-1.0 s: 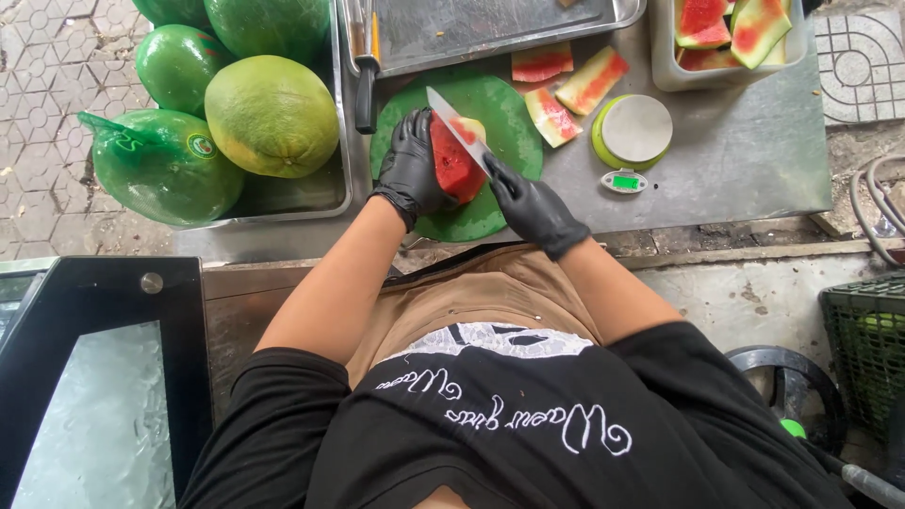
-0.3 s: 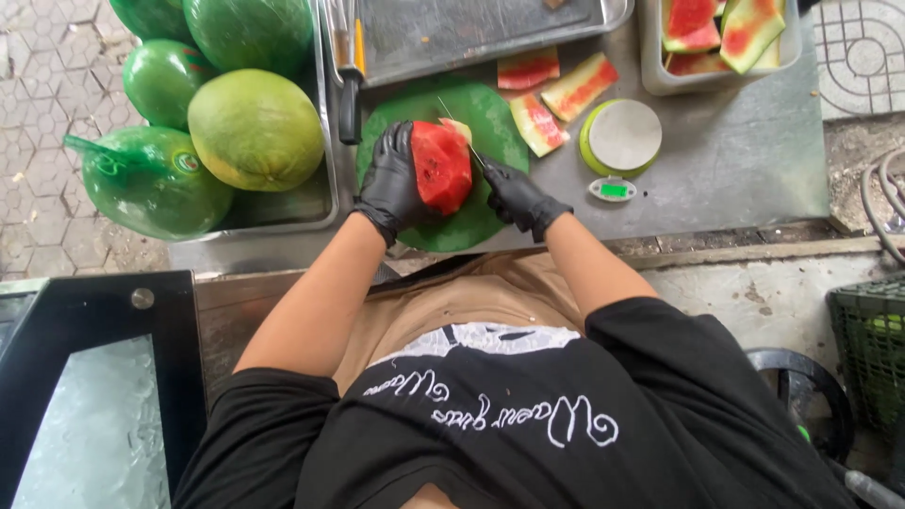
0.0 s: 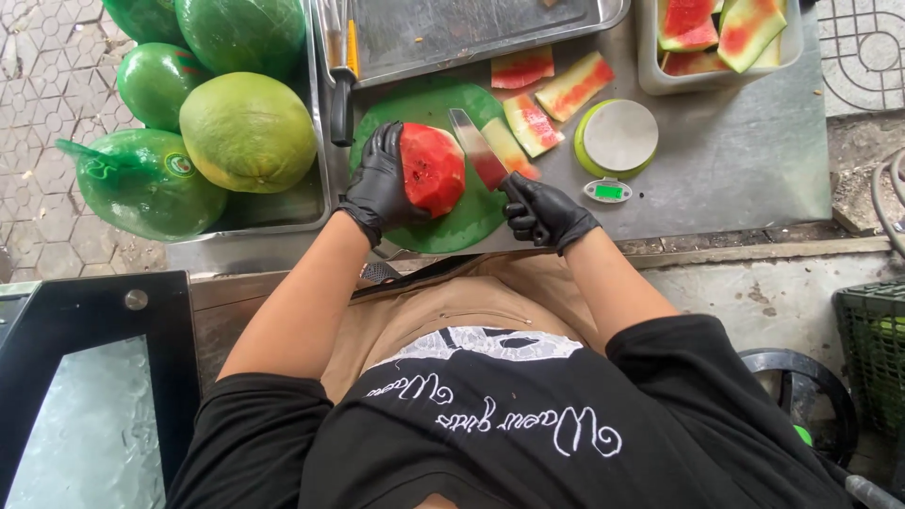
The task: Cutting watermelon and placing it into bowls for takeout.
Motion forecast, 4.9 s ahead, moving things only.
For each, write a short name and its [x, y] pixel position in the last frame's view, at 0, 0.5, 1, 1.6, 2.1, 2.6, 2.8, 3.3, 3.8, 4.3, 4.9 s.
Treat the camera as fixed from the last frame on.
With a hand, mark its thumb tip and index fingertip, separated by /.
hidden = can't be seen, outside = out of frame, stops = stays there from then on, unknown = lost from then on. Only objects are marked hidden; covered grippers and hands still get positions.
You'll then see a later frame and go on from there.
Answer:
kitchen knife with black handle: [492, 170] [453, 149] [448, 151] [491, 181] [482, 166] [443, 142] [444, 147] [494, 177] [565, 222] [541, 212] [632, 244]
peeled red watermelon chunk: [430, 170] [438, 153] [440, 144] [439, 155] [438, 156] [430, 136] [426, 135] [432, 146] [450, 136] stops
narrow pale rind strip: [508, 150] [509, 148] [509, 148] [509, 148] [509, 148] [509, 148] [509, 148] [509, 148] [509, 148] [499, 116] [510, 111]
small rectangular rind piece: hidden [451, 141] [449, 140] [465, 121] [487, 121] [487, 121] [487, 121] [487, 121] [501, 118] [494, 112] [550, 70]
small red watermelon trimming: hidden hidden hidden hidden hidden [442, 132] [441, 130] [473, 93] [485, 90] [512, 69] [547, 41]
left hand: [433, 212]/[399, 121] [436, 212]/[410, 126] [436, 214]/[409, 124] [433, 216]/[398, 124] [423, 209]/[397, 122] [407, 199]/[396, 110] [407, 199]/[395, 110] [416, 192]/[400, 103] [525, 163]/[492, 81] [495, 129]/[486, 99] [540, 103]/[526, 101]
right hand: [511, 171]/[499, 187] [474, 183]/[464, 160] [476, 188]/[467, 168] [510, 192]/[496, 197] [509, 190]/[495, 179] [457, 170]/[449, 157] [458, 167]/[450, 156] [518, 188]/[512, 209] [590, 231]/[579, 246] [567, 221]/[552, 231] [657, 271]/[641, 280]

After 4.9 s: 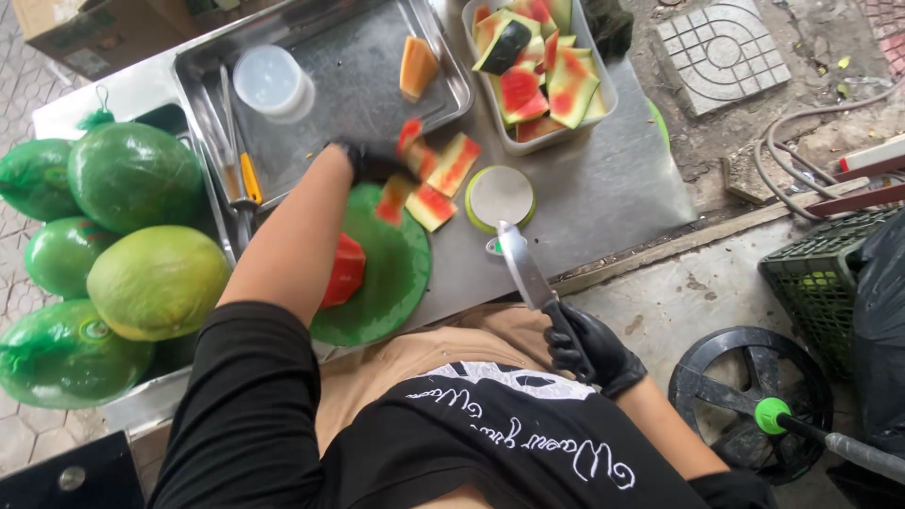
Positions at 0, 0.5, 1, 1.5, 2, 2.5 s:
kitchen knife with black handle: [534, 287] [578, 289] [570, 254] [565, 286] [566, 285] [559, 288]
wide red rind slice: hidden hidden [417, 159] [422, 140] [523, 64] [523, 64]
long pale rind slice with red streak: [454, 164] [454, 164] [454, 164] [454, 164] [450, 163] [439, 188]
left hand: [420, 186]/[410, 185] [523, 39]/[500, 47] [407, 170]/[407, 154] [429, 152]/[424, 137] [470, 146]/[452, 113] [435, 204]/[436, 187]
right hand: [563, 305]/[550, 318] [604, 302]/[589, 318] [591, 273]/[580, 302] [583, 312]/[562, 313] stops

